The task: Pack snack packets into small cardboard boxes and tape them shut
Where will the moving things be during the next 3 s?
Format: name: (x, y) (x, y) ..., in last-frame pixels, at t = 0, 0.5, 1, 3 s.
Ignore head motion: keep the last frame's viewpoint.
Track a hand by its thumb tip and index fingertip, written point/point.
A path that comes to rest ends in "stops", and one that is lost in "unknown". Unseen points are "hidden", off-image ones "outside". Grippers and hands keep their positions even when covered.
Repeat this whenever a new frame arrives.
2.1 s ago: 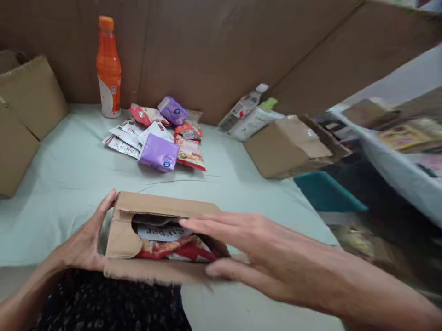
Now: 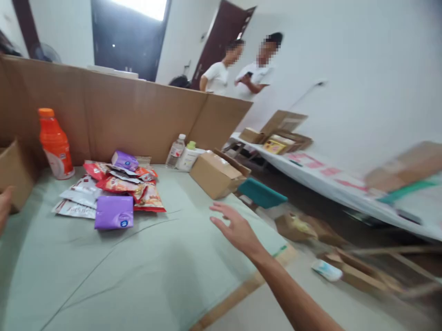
small cardboard box with torn flaps: (27, 211) (4, 181) stops
right hand: (212, 215)/(208, 208) (224, 167)/(225, 166) unknown

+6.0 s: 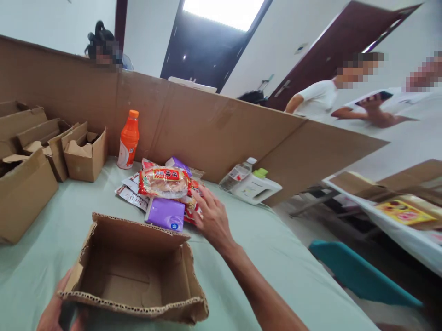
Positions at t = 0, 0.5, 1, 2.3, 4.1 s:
cardboard box with clear tape: (135, 271) (135, 271) (135, 271) (135, 271) (160, 286)
clear and red snack bag: (164, 182) (163, 169) hidden (132, 282) (152, 282)
right hand: (193, 208)/(188, 192) (180, 176)/(174, 174) unknown

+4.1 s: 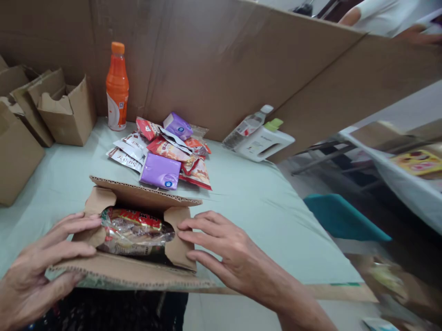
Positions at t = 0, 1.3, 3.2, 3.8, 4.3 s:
cardboard box with clear tape: (138, 234) (140, 228) (300, 166) (297, 173) (297, 173)
left hand: (82, 252)/(96, 243) (94, 224)/(109, 215) (151, 226)/(158, 213) (107, 211)/(108, 194) (72, 125)/(64, 106)
right hand: (191, 244)/(178, 241) (163, 273)/(143, 234) (301, 164)/(316, 159) (171, 206)/(179, 186) (172, 209)/(174, 196)

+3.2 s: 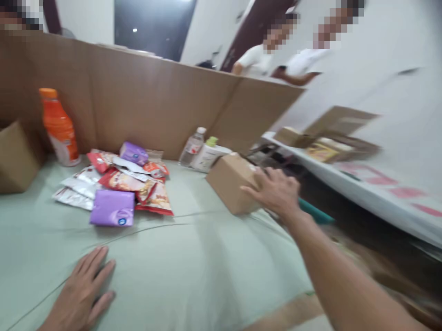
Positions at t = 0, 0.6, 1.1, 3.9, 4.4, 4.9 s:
small cardboard box with torn flaps: (17, 158) (17, 158) (17, 158) hidden hidden (22, 319)
cardboard box with clear tape: (236, 183) (222, 192) stops
purple tissue pack: (113, 209) (113, 209) (113, 209) (115, 232) (123, 230) (49, 317)
left hand: (106, 288)/(114, 265) (34, 288)/(40, 260) outside unknown
right hand: (236, 181)/(246, 175) (129, 252)/(134, 225) (135, 252)/(136, 235) (109, 259)/(110, 218) (114, 244)/(129, 209) outside

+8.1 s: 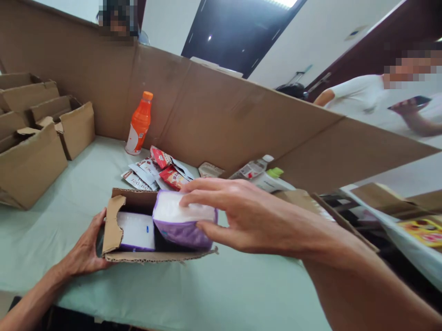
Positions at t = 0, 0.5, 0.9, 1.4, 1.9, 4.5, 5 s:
small cardboard box with torn flaps: (155, 228) (153, 225) (154, 225) (155, 226) (151, 231) (360, 285) (354, 270)
purple tissue pack: (185, 219) (177, 218) (170, 231) (170, 235) (170, 235) hidden hidden
right hand: (203, 216)/(183, 215) (196, 219)/(181, 213) (179, 238)/(172, 235) (200, 248)/(184, 231) (190, 254)/(180, 236) (381, 305)/(396, 289) (247, 200)/(246, 200)

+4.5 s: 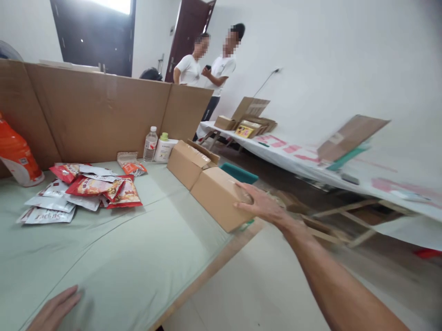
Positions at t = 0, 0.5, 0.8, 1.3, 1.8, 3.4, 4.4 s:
small cardboard box with torn flaps: (221, 198) (206, 195) stops
orange and clear snack pouch: (131, 165) (131, 165) (123, 161) (104, 153) (49, 198) (49, 198) (13, 173)
right hand: (234, 201)/(235, 187) (157, 179)/(158, 179) unknown

